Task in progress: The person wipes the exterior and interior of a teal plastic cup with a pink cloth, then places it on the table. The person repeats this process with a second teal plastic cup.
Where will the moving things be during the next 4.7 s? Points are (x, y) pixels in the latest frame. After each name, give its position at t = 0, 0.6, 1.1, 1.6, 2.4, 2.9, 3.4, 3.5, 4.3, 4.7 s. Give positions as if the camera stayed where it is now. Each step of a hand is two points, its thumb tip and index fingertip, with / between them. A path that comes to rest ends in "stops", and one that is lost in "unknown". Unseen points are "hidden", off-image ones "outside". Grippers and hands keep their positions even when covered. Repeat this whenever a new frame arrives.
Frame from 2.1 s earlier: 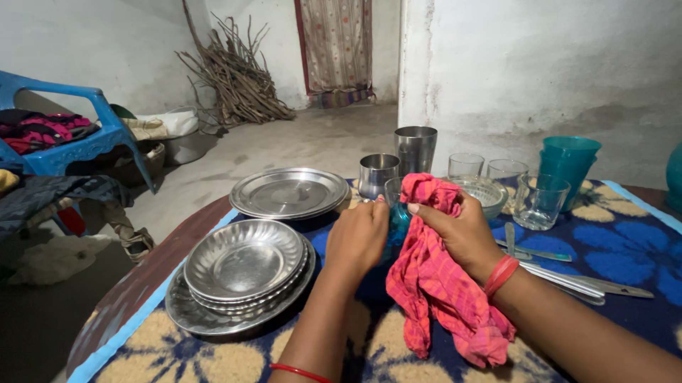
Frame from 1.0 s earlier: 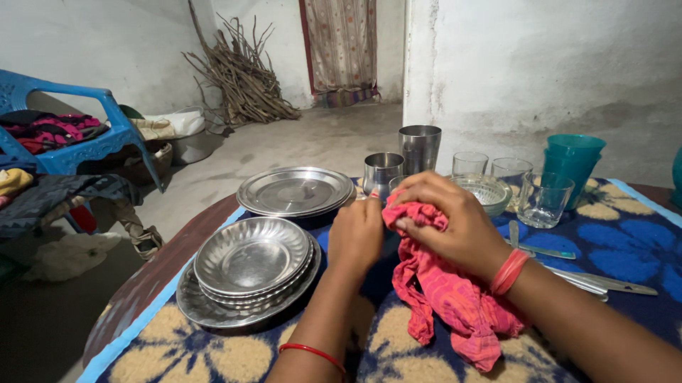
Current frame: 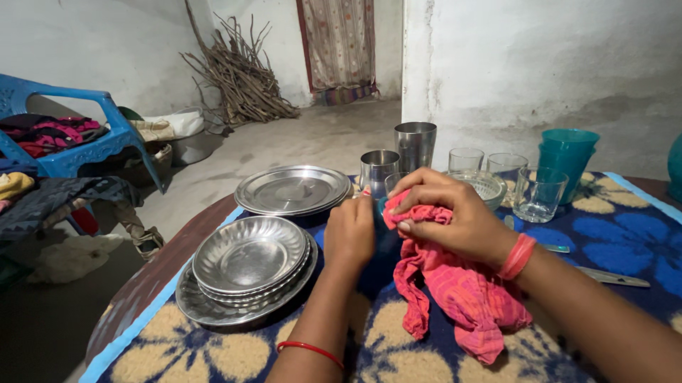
pink cloth: (452, 279) (457, 274) (454, 277) (448, 271) (457, 264) (452, 266) (447, 270) (442, 274) (456, 273) (456, 272)
teal plastic cup: (383, 226) (384, 222) (388, 219) (387, 222) (391, 213) (384, 206) (386, 216) (383, 216) (386, 215) (386, 208)
left hand: (365, 211)/(366, 202) (363, 205)/(365, 198) (368, 196)/(366, 210) (364, 186)/(364, 211) (418, 248)/(387, 188) (406, 236)/(378, 184) (390, 244)/(384, 194) (391, 242)/(381, 193) (402, 238)/(383, 193) (390, 227)/(382, 184)
right hand: (405, 228)/(397, 219) (409, 222)/(395, 204) (411, 222)/(405, 211) (397, 205)/(397, 195) (414, 199)/(408, 178) (411, 204)/(409, 182) (408, 213)/(403, 188) (403, 221)/(395, 195) (398, 235)/(405, 185) (400, 228)/(404, 195)

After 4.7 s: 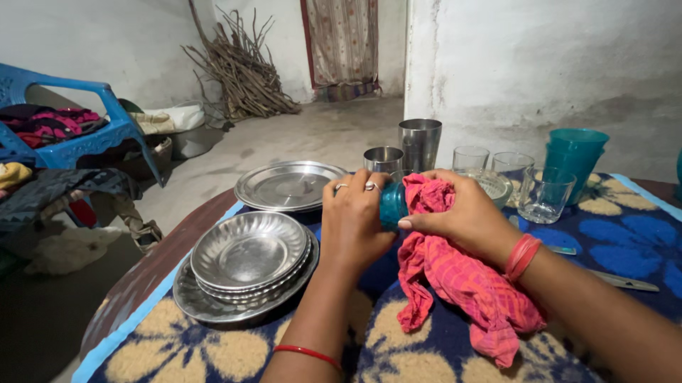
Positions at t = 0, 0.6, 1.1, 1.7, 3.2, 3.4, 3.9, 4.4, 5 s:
teal plastic cup: (390, 204) (381, 200) (377, 196) (387, 207) (395, 208) (391, 204) (384, 194) (406, 208) (401, 207)
left hand: (394, 224)/(387, 180) (394, 216)/(370, 177) (392, 217)/(366, 177) (402, 215)/(388, 185) (404, 228)/(393, 184) (393, 220)/(386, 180) (396, 217)/(374, 173) (416, 239)/(401, 187) (415, 235)/(399, 189)
right hand: (404, 225)/(408, 192) (401, 224)/(399, 195) (401, 218)/(404, 192) (403, 215)/(408, 182) (429, 204)/(415, 185) (424, 212)/(417, 192) (410, 212)/(411, 195) (434, 192)/(437, 177) (425, 204)/(430, 182)

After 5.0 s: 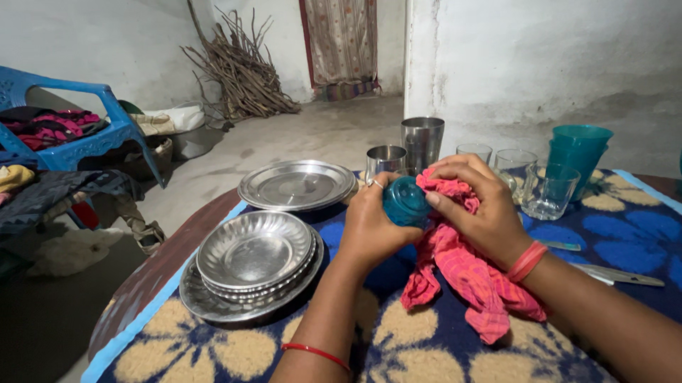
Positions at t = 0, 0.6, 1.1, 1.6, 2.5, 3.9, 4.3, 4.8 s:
pink cloth: (467, 264) (458, 274) (460, 267) (451, 278) (450, 270) (449, 263) (440, 272) (452, 250)
teal plastic cup: (405, 202) (391, 194) (397, 201) (389, 197) (403, 217) (390, 190) (394, 186) (375, 195)
left hand: (419, 230)/(402, 184) (409, 219)/(382, 179) (412, 229)/(397, 185) (403, 224)/(381, 180) (411, 238)/(400, 193) (396, 211)/(383, 168) (405, 210)/(394, 172) (369, 163)/(351, 172)
right hand: (429, 199)/(434, 178) (420, 212)/(419, 193) (431, 203)/(431, 187) (416, 224)/(414, 203) (417, 207)/(421, 187) (419, 198)/(421, 184) (409, 219)/(405, 191) (440, 193)/(441, 159)

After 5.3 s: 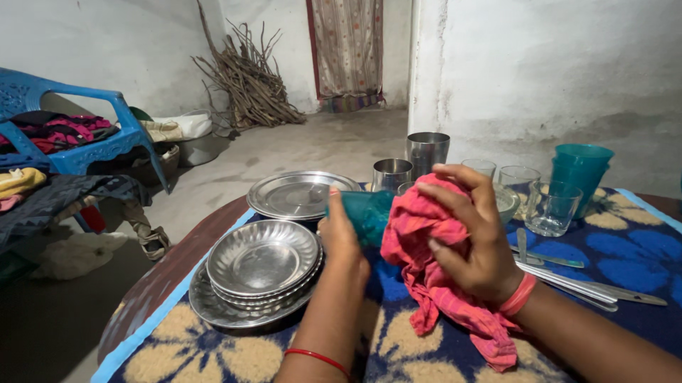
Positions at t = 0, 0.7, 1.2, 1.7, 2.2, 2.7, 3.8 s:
pink cloth: (437, 266) (449, 275) (450, 280) (454, 283) (452, 280) (432, 295) (452, 269)
teal plastic cup: (365, 217) (404, 203) (396, 216) (408, 211) (397, 215) (330, 190) (612, 138)
left hand: (331, 187)/(356, 198) (374, 179)/(377, 182) (376, 180)/(388, 216) (373, 177)/(389, 191) (376, 181)/(388, 200) (293, 174)/(313, 187) (647, 131)/(575, 116)
right hand: (432, 241)/(424, 187) (437, 218)/(433, 183) (435, 232)/(424, 202) (434, 222)/(427, 202) (437, 228)/(432, 197) (397, 245)/(413, 226) (597, 179)/(616, 127)

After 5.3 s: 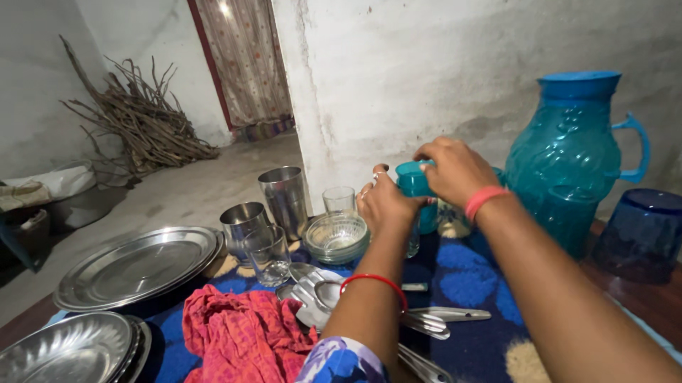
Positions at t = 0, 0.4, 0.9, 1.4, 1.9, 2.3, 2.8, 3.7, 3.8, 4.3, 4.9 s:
pink cloth: (245, 335) (245, 335) (245, 335) (245, 335) (245, 335) (245, 335) (230, 382) (179, 325) (199, 320) (171, 318) (180, 319)
teal plastic cup: (417, 189) (416, 192) (417, 168) (408, 122) (293, 147) (189, 189) (186, 240) (199, 235) (210, 233) (178, 237) (179, 240)
left hand: (432, 201)/(383, 168) (424, 198)/(383, 173) (430, 205)/(376, 174) (392, 188)/(374, 162) (247, 152)/(280, 171) (155, 186)/(192, 187) (132, 236)/(165, 223) (184, 230)/(235, 212) (191, 227)/(240, 213) (173, 232)/(205, 221) (160, 238)/(217, 219)
right hand: (425, 167)/(419, 159) (420, 189)/(411, 177) (419, 161)/(414, 151) (426, 118)/(428, 109) (305, 169)/(307, 158) (193, 234)/(178, 212) (195, 371)/(219, 276) (213, 261)/(219, 226) (238, 264)/(230, 240) (214, 314)/(178, 274) (219, 298)/(192, 273)

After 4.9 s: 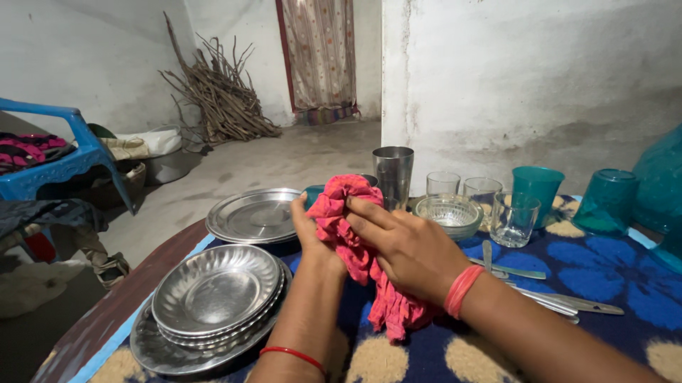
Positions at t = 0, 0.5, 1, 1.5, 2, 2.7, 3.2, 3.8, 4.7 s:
pink cloth: (362, 253) (390, 282) (391, 282) (395, 298) (374, 257) (382, 231) (395, 273) (390, 246) (443, 284)
teal plastic cup: (314, 198) (357, 201) (352, 202) (358, 205) (324, 205) (346, 207) (362, 203) (359, 203) (318, 196)
left hand: (301, 194)/(349, 183) (336, 175)/(351, 186) (331, 171)/(355, 182) (329, 175)/(361, 180) (287, 188)/(326, 181) (328, 184)/(349, 193) (347, 179)/(356, 185) (343, 177)/(354, 187) (349, 194)/(290, 181)
right hand: (372, 246)/(350, 222) (387, 245)/(377, 236) (378, 244)/(383, 243) (375, 248)/(375, 234) (361, 262)/(362, 191) (390, 238)/(372, 212) (388, 234)/(387, 215) (396, 237)/(383, 213) (444, 271)/(416, 242)

